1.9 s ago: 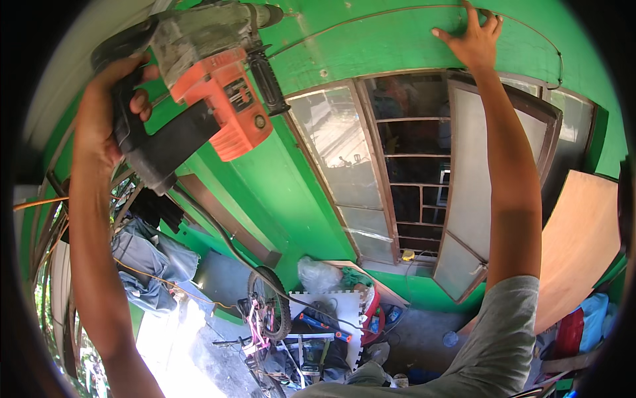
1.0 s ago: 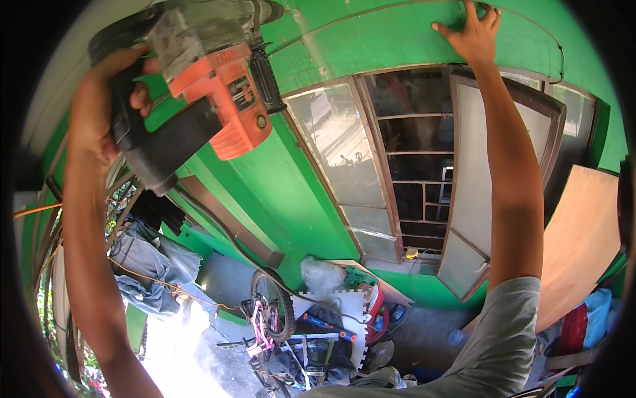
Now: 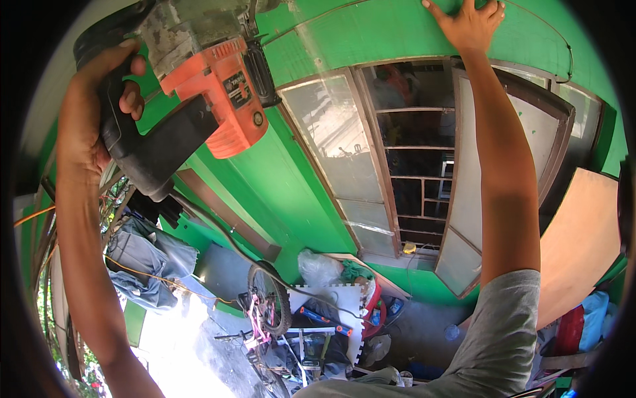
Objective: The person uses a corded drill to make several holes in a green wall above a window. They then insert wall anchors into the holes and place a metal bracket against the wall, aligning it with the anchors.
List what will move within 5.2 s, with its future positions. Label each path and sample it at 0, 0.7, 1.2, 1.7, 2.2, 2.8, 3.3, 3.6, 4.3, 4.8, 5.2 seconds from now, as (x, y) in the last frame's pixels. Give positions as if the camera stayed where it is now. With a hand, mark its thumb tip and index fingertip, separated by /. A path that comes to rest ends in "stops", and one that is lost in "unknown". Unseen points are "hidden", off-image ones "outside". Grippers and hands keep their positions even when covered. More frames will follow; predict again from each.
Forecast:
orange and grey corded hammer drill: (187, 78) (185, 78) (188, 71) (195, 67) (194, 70) (196, 68) stops
left hand: (126, 44)/(136, 50) (119, 57)/(131, 61) (117, 48)/(128, 51) (123, 40)/(133, 43) (123, 51)/(132, 55) (127, 49)/(132, 56) (127, 46)/(135, 52) (130, 41)/(138, 47) (130, 42)/(135, 46) (131, 38)/(141, 42) (130, 34)/(135, 47)

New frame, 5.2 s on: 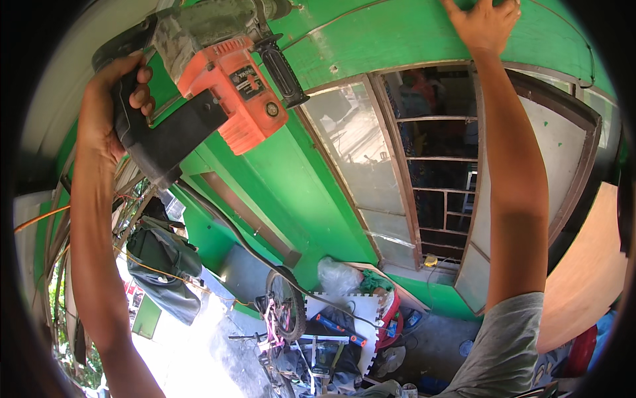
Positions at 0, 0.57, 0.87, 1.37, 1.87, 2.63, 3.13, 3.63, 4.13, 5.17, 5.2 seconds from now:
orange and grey corded hammer drill: (201, 78) (199, 77) (203, 76) (199, 75) (211, 72) (227, 71) (253, 86) (278, 102) (232, 72) (207, 83) (205, 78)
left hand: (133, 50)/(139, 63) (133, 52)/(138, 68) (140, 52)/(150, 57) (143, 49)/(150, 57) (148, 47)/(154, 58) (154, 48)/(161, 59) unknown
right hand: outside outside outside outside (261, 86)/(281, 77) (282, 70)/(302, 73) unknown

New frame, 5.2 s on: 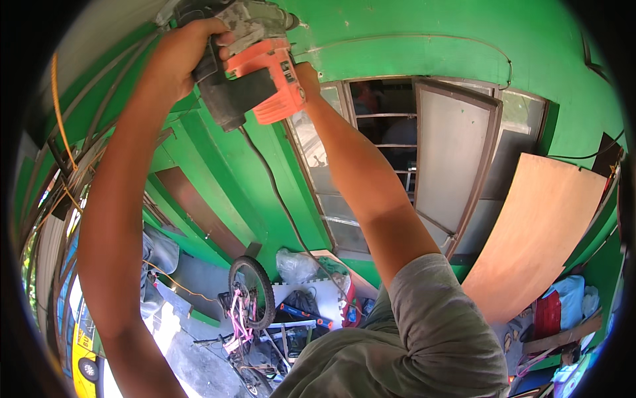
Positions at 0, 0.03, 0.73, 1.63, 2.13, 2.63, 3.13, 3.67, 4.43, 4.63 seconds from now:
orange and grey corded hammer drill: (245, 63) (245, 59) (256, 59) (254, 65) (254, 62) (233, 122) (250, 117) (256, 118) stops
left hand: (219, 31)/(221, 40) (221, 29)/(223, 38) (239, 28)/(238, 34) (232, 33)/(231, 37) (238, 32)/(233, 31) (195, 104)/(195, 90) (224, 102)/(221, 90) (237, 104)/(233, 93) (236, 106)/(233, 103) (237, 107)/(234, 103)
right hand: (280, 70)/(288, 76) (280, 70)/(288, 76) (290, 68)/(299, 73) (289, 72)/(297, 76) (286, 73)/(296, 77) (277, 121)/(286, 122) (284, 118)/(299, 121) (286, 114)/(302, 120) (290, 118)/(295, 121) (285, 122)/(293, 122)

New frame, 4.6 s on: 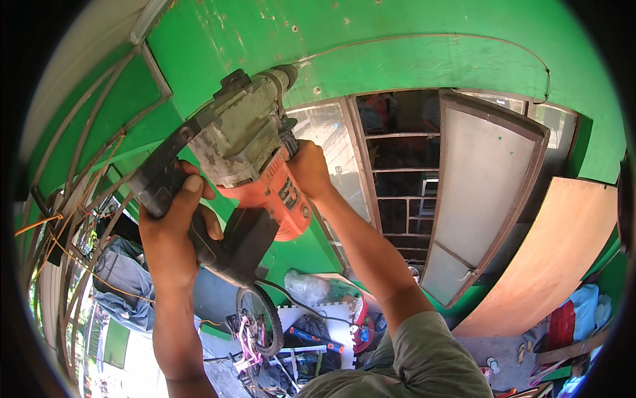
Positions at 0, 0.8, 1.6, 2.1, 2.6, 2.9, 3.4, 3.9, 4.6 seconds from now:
orange and grey corded hammer drill: (235, 175) (223, 170) (225, 171) (232, 164) (236, 165) (241, 164) (245, 155) stops
left hand: (193, 179)/(192, 168) (166, 166)/(169, 157) (161, 164)/(167, 154) (169, 155)/(173, 149) (168, 157)/(173, 146) (175, 154)/(179, 147) (183, 134)/(183, 124) (188, 130)/(185, 124) (188, 123)/(187, 119)
right hand: (278, 163)/(289, 160) (346, 28)/(347, 20) (347, 29)/(348, 21) (346, 29)/(347, 22) stops

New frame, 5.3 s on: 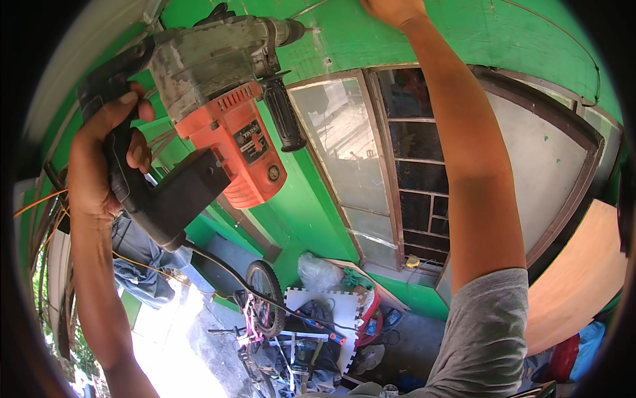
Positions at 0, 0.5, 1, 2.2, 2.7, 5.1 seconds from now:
orange and grey corded hammer drill: (202, 121) (204, 115) (207, 115) (206, 122) (184, 133) hidden
left hand: (126, 93)/(139, 88) (131, 81)/(140, 88) (134, 89)/(140, 93) (144, 99)/(153, 95) (119, 121)/(130, 112) unknown

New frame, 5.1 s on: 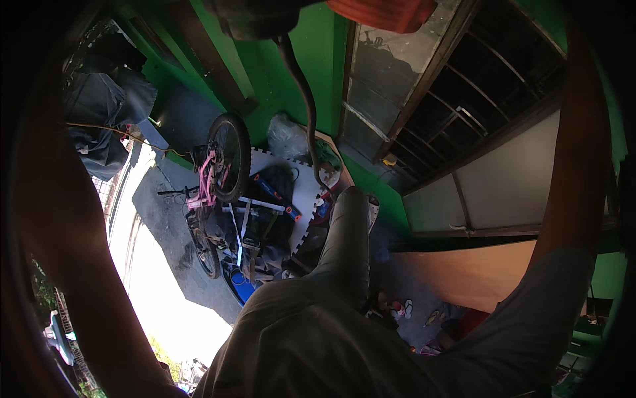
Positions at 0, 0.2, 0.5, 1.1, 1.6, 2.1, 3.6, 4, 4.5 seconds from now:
orange and grey corded hammer drill: hidden outside hidden outside (142, 120) (163, 136) (204, 65) (204, 59) (204, 58)

